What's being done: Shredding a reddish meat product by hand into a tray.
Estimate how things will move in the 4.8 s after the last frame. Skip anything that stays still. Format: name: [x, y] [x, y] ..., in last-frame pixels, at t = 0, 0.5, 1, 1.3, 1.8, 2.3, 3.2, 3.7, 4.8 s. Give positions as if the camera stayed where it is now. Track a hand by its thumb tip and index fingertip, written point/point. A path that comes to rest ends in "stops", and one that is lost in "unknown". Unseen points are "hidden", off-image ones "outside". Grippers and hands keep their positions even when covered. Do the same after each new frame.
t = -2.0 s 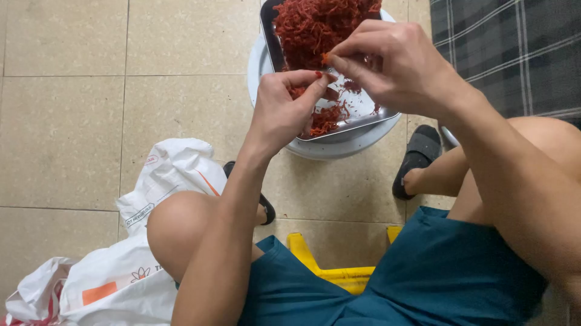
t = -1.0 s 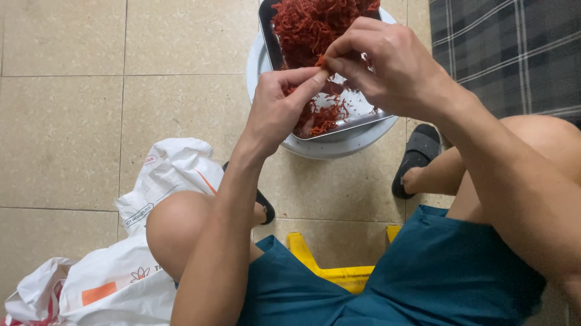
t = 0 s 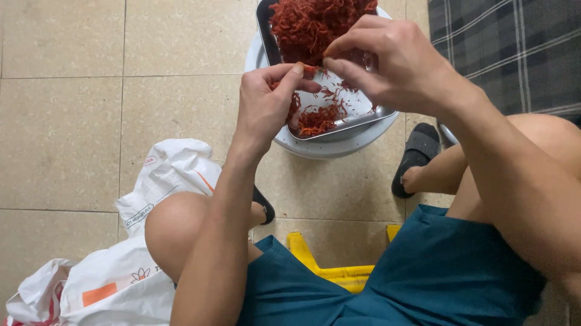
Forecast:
handful of red shredded meat: [309, 71] [313, 70] [309, 68] [318, 69] [320, 89] [321, 94] [310, 68] [320, 67] [316, 68]
left hand: [298, 70]/[311, 77] [304, 66]/[315, 71] [309, 73]/[314, 71] [313, 73]/[317, 73] [316, 88]/[306, 94] [308, 108]/[304, 110] [312, 75]/[314, 69] [318, 73]/[318, 73] [310, 78]/[316, 75]
right hand: [335, 63]/[332, 52] [333, 77]/[330, 67] [340, 63]/[338, 52] [338, 68]/[334, 62] [340, 88]/[345, 73] [348, 90]/[345, 87] [345, 56]/[343, 48] [334, 69]/[330, 59] [339, 52]/[333, 44]

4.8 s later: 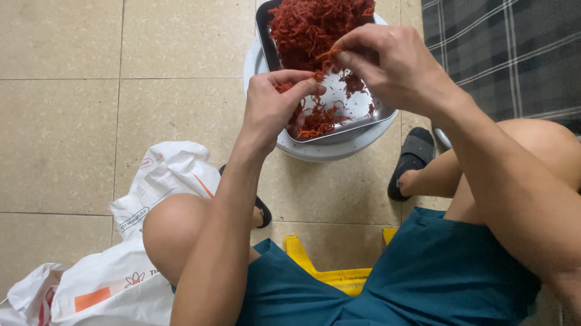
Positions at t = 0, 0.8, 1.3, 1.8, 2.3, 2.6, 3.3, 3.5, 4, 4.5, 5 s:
handful of red shredded meat: [319, 74] [323, 72] [318, 65] [308, 84] [307, 81] [316, 80] [315, 72] [316, 71] [315, 76] [310, 81] [305, 59]
left hand: [312, 84]/[319, 81] [323, 87]/[325, 85] [321, 73]/[318, 76] [306, 93]/[314, 97] [306, 87]/[304, 87] [310, 81]/[317, 82] [311, 73]/[320, 83] [312, 76]/[324, 79] [313, 80]/[322, 86] [313, 85]/[320, 93] [301, 63]/[309, 63]
right hand: [341, 60]/[335, 52] [342, 60]/[335, 51] [327, 70]/[323, 58] [317, 87]/[311, 83] [331, 86]/[324, 78] [327, 83]/[315, 76] [321, 75]/[319, 69] [324, 71]/[321, 72] [323, 80]/[318, 76] [319, 80]/[316, 80] [330, 59]/[327, 51]

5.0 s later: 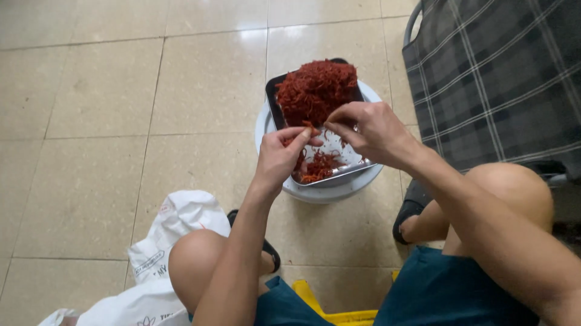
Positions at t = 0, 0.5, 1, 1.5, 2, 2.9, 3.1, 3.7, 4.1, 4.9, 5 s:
handful of red shredded meat: [311, 129] [313, 130] [311, 133] [319, 128] [318, 126] [307, 153] [312, 141] [315, 121] [327, 114] stops
left hand: [307, 133]/[314, 132] [309, 135]/[319, 136] [312, 139]/[322, 141] [319, 137]/[322, 138] [315, 135]/[316, 130] [305, 158]/[308, 165] [309, 149]/[311, 154] [322, 125]/[324, 128] [328, 117]/[327, 113] [330, 118]/[326, 119] [328, 119]/[326, 118]
right hand: [331, 130]/[329, 124] [324, 133]/[320, 130] [339, 124]/[329, 113] [332, 129]/[330, 123] [331, 126]/[330, 122] [312, 153]/[316, 154] [319, 144]/[314, 131] [321, 114]/[319, 119] [333, 106]/[330, 115] [330, 111]/[327, 116] [330, 111]/[328, 114]

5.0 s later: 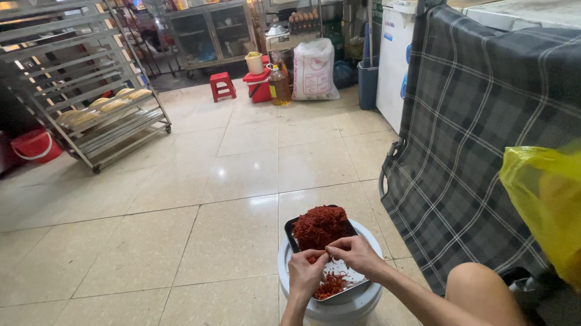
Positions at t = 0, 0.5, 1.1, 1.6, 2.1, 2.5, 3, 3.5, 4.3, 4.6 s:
handful of red shredded meat: [324, 253] [324, 251] [322, 240] [322, 240] [321, 242] [318, 231] [317, 238] [314, 241] [307, 260] [312, 257]
left hand: [328, 257]/[326, 256] [328, 254]/[326, 255] [319, 239]/[326, 244] [323, 241]/[325, 242] [315, 246]/[320, 246] [311, 234]/[314, 231] [317, 239]/[320, 236] [310, 243]/[312, 238] [302, 232]/[316, 245] [294, 229]/[323, 235]
right hand: [329, 250]/[327, 252] [328, 250]/[325, 252] [326, 237]/[323, 240] [326, 237]/[324, 238] [328, 241]/[326, 240] [327, 228]/[327, 228] [323, 239]/[324, 238] [329, 236]/[331, 237] [328, 269]/[321, 268] [323, 243]/[322, 242]

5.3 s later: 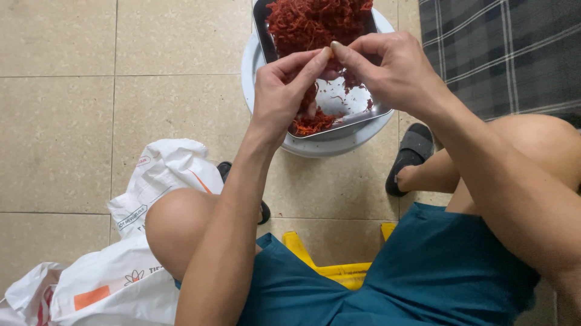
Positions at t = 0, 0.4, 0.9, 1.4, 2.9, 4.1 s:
handful of red shredded meat: [325, 62] [303, 79] [318, 59] [329, 56] [329, 56] [324, 58]
left hand: [322, 58]/[330, 55] [305, 59]/[321, 51] [317, 61]/[320, 55] stops
right hand: [337, 55]/[337, 66] [347, 40]/[350, 62] [354, 34]/[351, 55] [339, 50]/[332, 53] [339, 61]/[334, 52] [338, 62]/[335, 60]

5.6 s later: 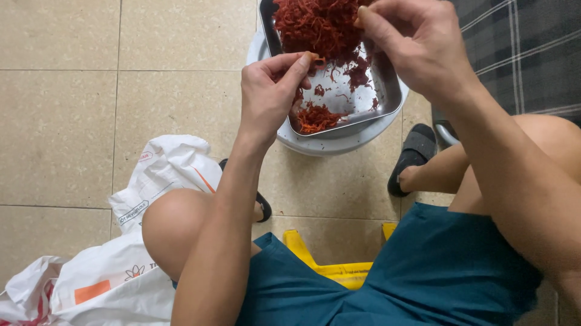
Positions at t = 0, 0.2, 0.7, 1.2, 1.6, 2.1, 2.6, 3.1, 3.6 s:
handful of red shredded meat: [314, 61] [318, 60] [323, 58] [295, 53] [303, 86] [298, 85] [324, 65] [324, 62] [305, 54]
left hand: [307, 60]/[314, 59] [311, 60]/[315, 60] [314, 57]/[319, 60] [289, 48]/[294, 50] [322, 89]/[313, 89] [296, 68]/[313, 52] [320, 71]/[326, 60] [325, 71]/[327, 64] [303, 59]/[307, 50]
right hand: [364, 20]/[356, 21] [338, 52]/[333, 54] [334, 54]/[337, 56] [348, 42]/[347, 48] [344, 84]/[330, 70] [333, 95]/[316, 80] [333, 58]/[333, 57] [333, 62]/[334, 57] [344, 62]/[343, 52]

